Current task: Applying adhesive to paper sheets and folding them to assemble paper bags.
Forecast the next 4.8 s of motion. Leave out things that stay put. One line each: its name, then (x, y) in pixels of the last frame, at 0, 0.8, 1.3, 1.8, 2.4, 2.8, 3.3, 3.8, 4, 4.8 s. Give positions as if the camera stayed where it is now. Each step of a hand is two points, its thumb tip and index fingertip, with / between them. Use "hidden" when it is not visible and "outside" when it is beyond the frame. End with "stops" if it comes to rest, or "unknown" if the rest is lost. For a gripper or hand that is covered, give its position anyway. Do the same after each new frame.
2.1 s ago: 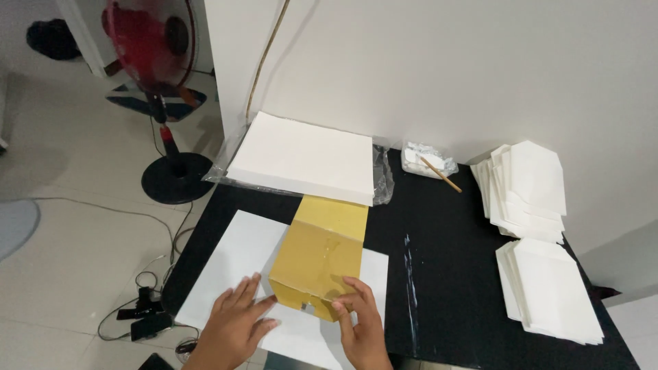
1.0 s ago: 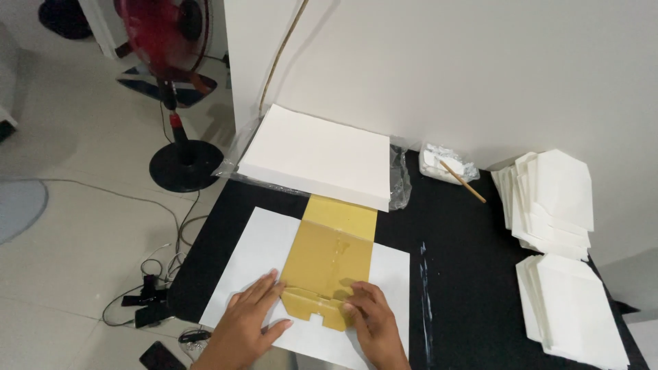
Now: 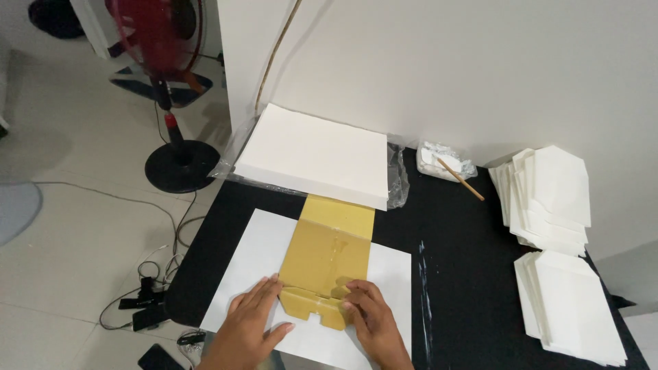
yellow cardboard template: (329, 260) (334, 255) (356, 256) stops
white paper sheet: (272, 268) (272, 268) (272, 268) (273, 280) (307, 290) (317, 297) stops
left hand: (292, 324)/(282, 282) (284, 314)/(279, 285) (286, 275)/(240, 243) (273, 234)/(231, 219) (319, 246)/(310, 266) (331, 263)/(310, 233) (338, 265)/(321, 232) (319, 260)/(303, 231) (320, 260)/(304, 231) (328, 269)/(317, 236)
right hand: (347, 303)/(344, 304) (340, 333)/(336, 318) (340, 332)/(344, 305) (342, 332)/(345, 308) (340, 328)/(348, 301) (340, 330)/(348, 301) (337, 328)/(347, 301) (346, 329)/(341, 319) (346, 330)/(341, 320) (344, 339)/(342, 324)

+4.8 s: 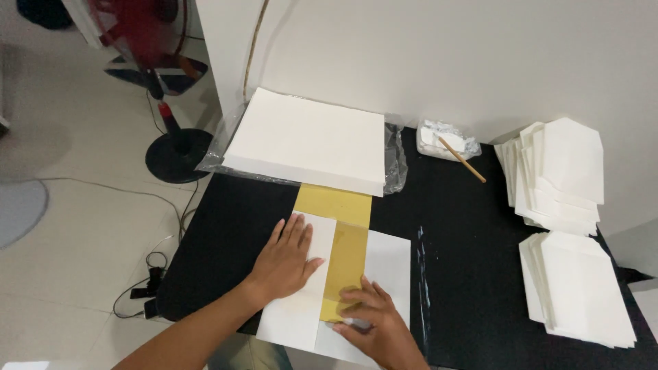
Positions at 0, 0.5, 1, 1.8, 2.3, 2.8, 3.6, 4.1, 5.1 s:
left hand: (322, 260)/(311, 226) (323, 323)/(316, 237) (318, 291)/(322, 243) (324, 300)/(326, 243) (322, 303)/(334, 252) (324, 302)/(333, 252) (323, 305)/(335, 252) (322, 306)/(334, 252) (327, 309)/(333, 254)
right hand: (339, 330)/(337, 316) (369, 252)/(382, 232) (395, 258)/(391, 274) (338, 243)/(335, 275) (350, 295)/(351, 269) (350, 329)/(352, 296) (364, 305)/(359, 282) (359, 270)/(363, 246) (333, 248)/(329, 230)

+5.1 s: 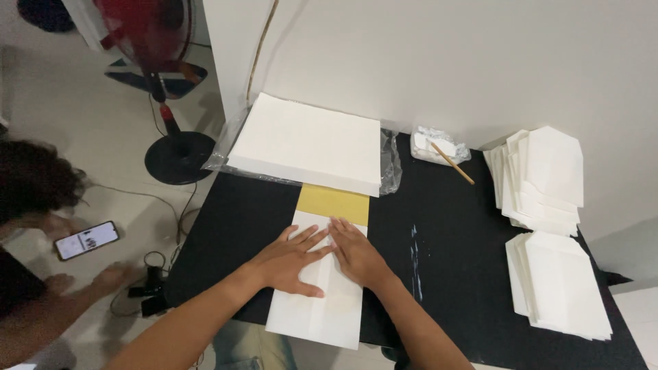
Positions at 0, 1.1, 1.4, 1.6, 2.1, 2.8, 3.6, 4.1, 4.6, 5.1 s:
white paper sheet: (323, 279) (323, 277) (326, 275) (328, 274) (326, 273) (328, 273) (346, 288) (344, 278) stops
wooden glue brush: (451, 161) (451, 161) (451, 161) (451, 161) (451, 161) (451, 161) (451, 161) (453, 161) (485, 151) (526, 223)
left hand: (327, 299)/(332, 249) (291, 327)/(300, 292) (309, 293)/(304, 249) (312, 293)/(306, 247) (316, 274)/(306, 246) (322, 260)/(314, 245) (400, 293)/(403, 275) (402, 290)/(401, 278) (399, 282)/(404, 276) (400, 274)/(400, 254)
right hand: (332, 244)/(328, 227) (332, 243)/(328, 221) (335, 241)/(330, 220) (334, 239)/(330, 221) (335, 242)/(335, 224) (357, 327)/(368, 287) (438, 299)/(441, 290) (451, 170)/(464, 155) (495, 151)/(491, 149) (538, 223)/(530, 217)

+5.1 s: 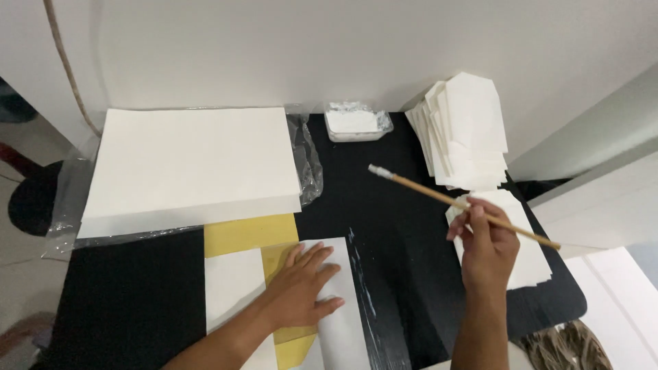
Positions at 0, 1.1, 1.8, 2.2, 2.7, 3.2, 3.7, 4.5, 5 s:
wooden glue brush: (463, 207) (420, 279) (421, 283) (416, 283) (414, 281) (410, 281) (412, 280) (406, 285) (421, 293)
left hand: (345, 301)/(341, 271) (343, 295)/(339, 258) stops
right hand: (476, 207)/(467, 201) (411, 279)/(401, 271) (411, 281)/(402, 279) (405, 282)/(397, 279) (401, 278)/(392, 281) (398, 277)/(389, 281) (399, 279)/(391, 276) (396, 283)/(389, 286) (406, 290)/(401, 280)

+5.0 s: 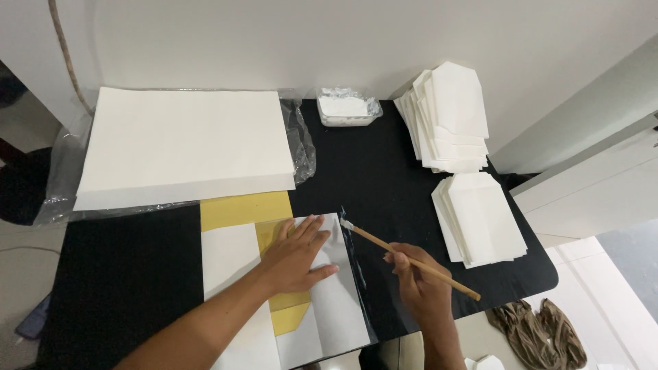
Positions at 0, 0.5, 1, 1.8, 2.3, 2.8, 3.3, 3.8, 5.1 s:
wooden glue brush: (410, 259) (406, 261) (401, 255) (408, 260) (411, 267) (439, 265) (432, 119) (393, 106) (381, 104)
right hand: (396, 255)/(391, 248) (390, 257)/(391, 251) (387, 253)/(385, 247) (392, 256)/(391, 262) (397, 262)/(395, 269) (428, 257)/(421, 256) (423, 113)/(421, 117) (386, 100)/(383, 105) (374, 98)/(370, 102)

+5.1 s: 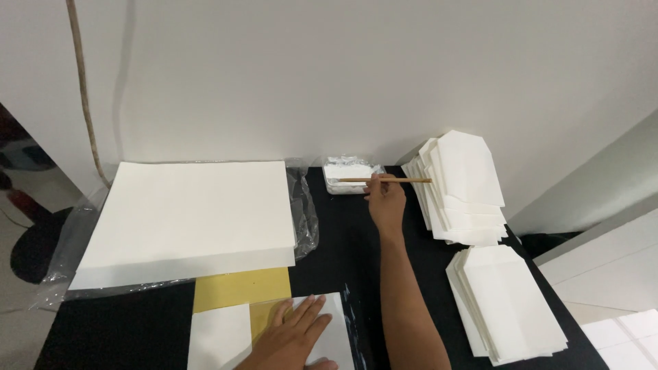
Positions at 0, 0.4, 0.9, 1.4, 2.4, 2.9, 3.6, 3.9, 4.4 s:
wooden glue brush: (382, 180) (399, 178) (484, 315) outside outside outside outside (403, 365) outside
right hand: (374, 175)/(371, 178) (394, 169)/(388, 173) (476, 306)/(475, 306) outside outside outside outside (377, 354)/(375, 349) outside

